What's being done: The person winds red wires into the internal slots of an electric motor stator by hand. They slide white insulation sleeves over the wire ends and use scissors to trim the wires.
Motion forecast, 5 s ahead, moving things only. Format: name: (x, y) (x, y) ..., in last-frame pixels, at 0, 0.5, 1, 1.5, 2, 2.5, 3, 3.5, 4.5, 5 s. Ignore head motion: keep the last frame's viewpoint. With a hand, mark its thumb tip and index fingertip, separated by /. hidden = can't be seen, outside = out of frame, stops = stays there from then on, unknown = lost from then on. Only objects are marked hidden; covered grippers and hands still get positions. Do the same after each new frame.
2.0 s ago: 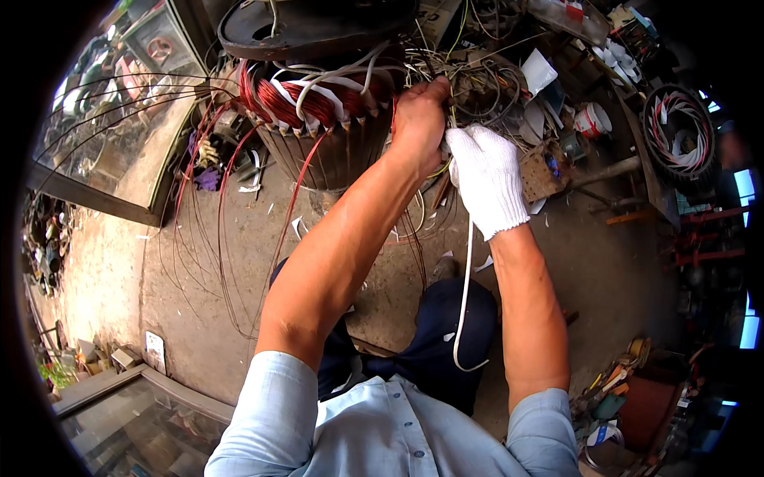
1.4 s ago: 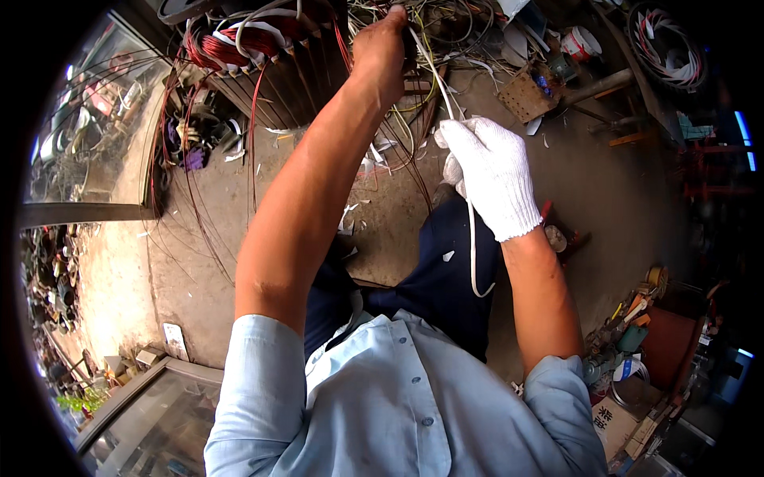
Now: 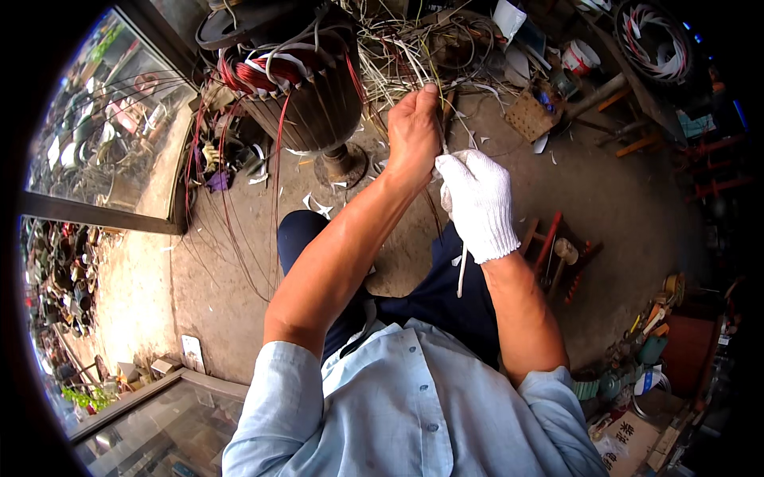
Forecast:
white insulation sleeve: (445, 153) (444, 145) (440, 165) (433, 151) (441, 143) (447, 141) (442, 153) (448, 154) (458, 94) (442, 141)
left hand: (432, 87)/(438, 109) (434, 82)/(437, 96) (419, 69)/(426, 89) (412, 70)/(419, 89) (429, 82)/(439, 109) (444, 109)/(453, 123) (437, 94)/(445, 116) (445, 100)/(447, 125) (462, 83)/(464, 104) (430, 61)/(444, 82)
right hand: (441, 158)/(440, 177) (443, 164)/(441, 176) (439, 199)/(437, 207) (433, 174)/(429, 185) (437, 158)/(436, 177) (446, 159)/(441, 168) (447, 179)/(440, 191) (446, 180)/(443, 194) (464, 149)/(461, 161) (443, 176)/(433, 184)

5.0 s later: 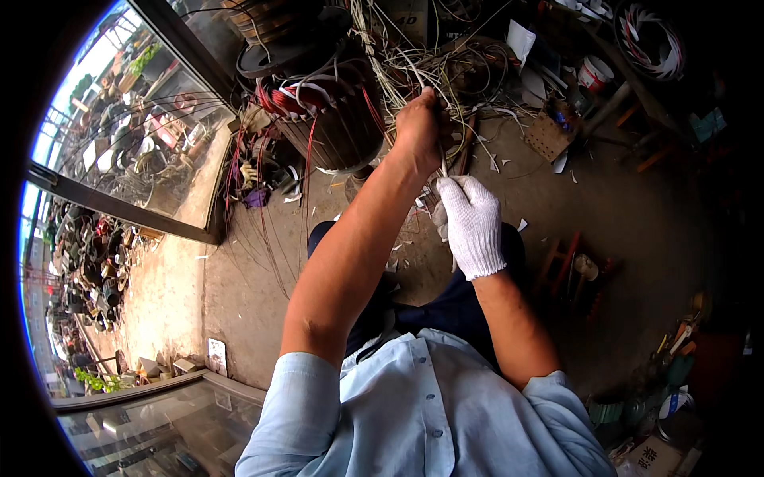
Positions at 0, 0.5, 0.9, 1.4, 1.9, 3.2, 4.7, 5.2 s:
left hand: (429, 87)/(441, 104) (430, 98)/(438, 113) (443, 149)/(450, 164) (444, 133)/(452, 143) (416, 87)/(424, 99) (423, 106)/(434, 119) (428, 95)/(441, 110) (427, 107)/(441, 120)
right hand: (442, 184)/(435, 193) (435, 184)/(434, 197) (449, 179)/(441, 189) (447, 181)/(442, 191) (434, 191)/(433, 195) (439, 188)/(438, 201) (443, 202)/(439, 214) (442, 189)/(438, 199)

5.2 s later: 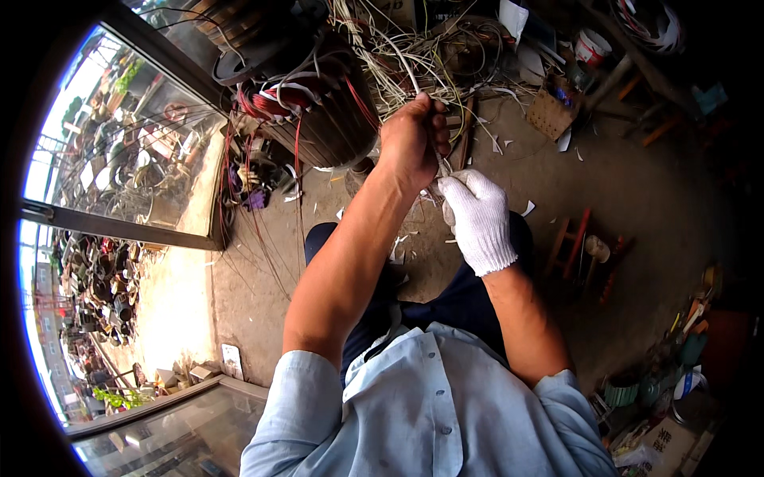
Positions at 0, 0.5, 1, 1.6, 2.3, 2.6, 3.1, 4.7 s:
white insulation sleeve: (434, 143) (430, 147) (417, 150) (421, 143) (415, 146) (414, 139) (416, 132) (420, 102)
left hand: (422, 94)/(438, 107) (416, 90)/(424, 102) (394, 78)/(409, 91) (410, 92)/(423, 108) (405, 91)/(413, 101) (402, 95)/(415, 109) (408, 90)/(416, 105) (416, 111)/(427, 127)
right hand: (444, 182)/(441, 192) (438, 193)/(437, 201) (433, 204)/(429, 213) (431, 186)/(428, 196) (428, 200)/(427, 205) (428, 199)/(424, 210) (424, 190)/(420, 201) (427, 167)/(424, 176)

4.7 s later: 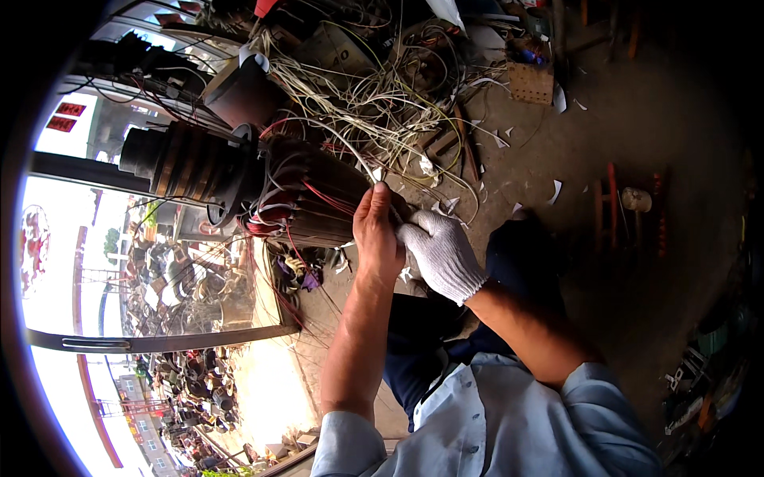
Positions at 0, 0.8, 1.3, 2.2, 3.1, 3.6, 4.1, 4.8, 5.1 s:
white insulation sleeve: (368, 172) (353, 180) (368, 172) (350, 169) (344, 155) (352, 185) (344, 166) (353, 161) (344, 164)
left hand: (370, 180)/(388, 189) (305, 119)/(315, 127) (347, 145)/(364, 160) (346, 159)/(358, 165) (349, 154)/(366, 162) (329, 151)/(344, 158) (339, 157)/(352, 170) (359, 168)/(375, 175) (343, 155)/(355, 163)
right hand: (399, 230)/(404, 235) (394, 237)/(399, 238) (406, 233)/(411, 239) (398, 238)/(403, 240) (399, 222)/(404, 227) (395, 246)/(398, 244) (400, 244)/(401, 243) (398, 227)/(402, 232) (398, 241)/(401, 246)

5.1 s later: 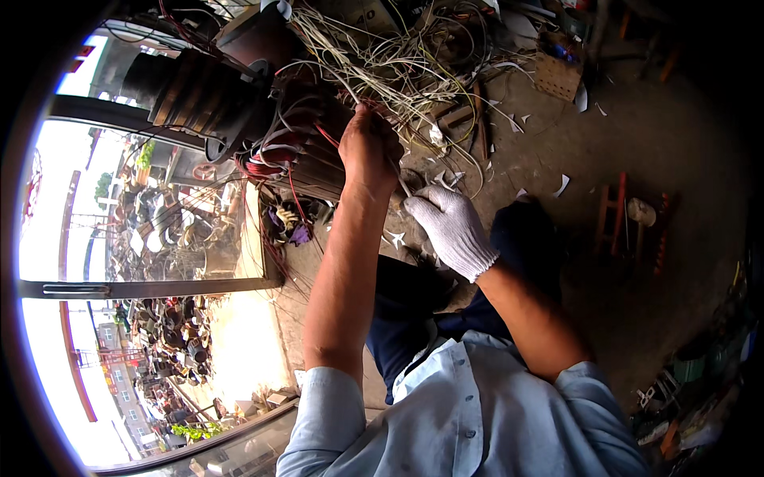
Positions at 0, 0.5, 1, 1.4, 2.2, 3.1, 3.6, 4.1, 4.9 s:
white insulation sleeve: (363, 112) (360, 102) (367, 112) (369, 111) (375, 114) (359, 117) (361, 90) (360, 96) (366, 95)
left hand: (362, 103)/(374, 113) (366, 108)/(382, 120) (360, 91)/(374, 105) (365, 95)/(382, 113) (384, 120)/(397, 139) (320, 65)/(335, 69) (357, 100)/(376, 126) (359, 94)/(372, 116) (367, 99)/(381, 120)
right hand: (408, 200)/(409, 206) (403, 186)/(408, 192) (405, 187)/(410, 191) (416, 199)/(419, 202) (414, 196)/(417, 198) (415, 202)/(416, 205) (394, 172)/(403, 178) (399, 178)/(404, 182) (406, 193)/(409, 194)

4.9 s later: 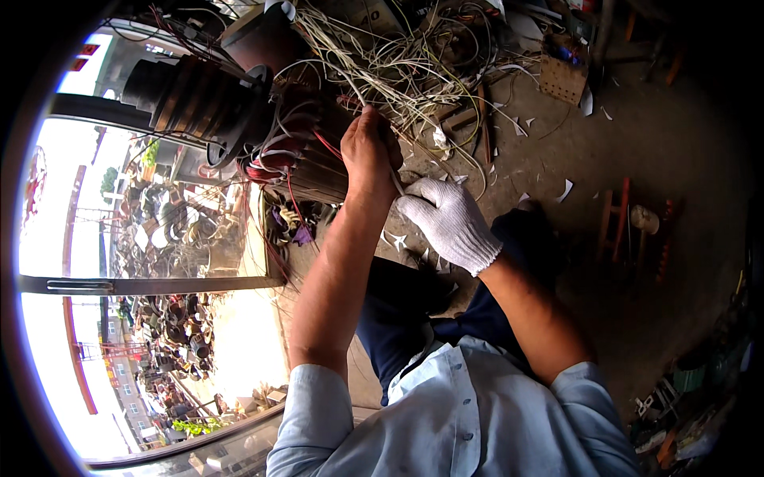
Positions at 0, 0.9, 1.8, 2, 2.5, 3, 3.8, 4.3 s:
white insulation sleeve: (362, 103) (343, 122) (368, 136) (366, 135) (368, 135) (385, 72) outside (243, 12)
red lead wire: hidden hidden (413, 198) (420, 197) (434, 209) (460, 143) outside outside
left hand: (364, 105)/(378, 127) (353, 154)/(373, 158) (333, 82)/(341, 84) (327, 81)/(337, 83) (320, 74)/(322, 77) (433, 129)/(443, 128) outside outside
right hand: (400, 201)/(404, 202) (391, 251)/(398, 257) (423, 217)/(421, 226) (434, 215)/(431, 220) (454, 230)/(450, 238) (475, 169)/(480, 179) outside (273, 35)/(263, 48)

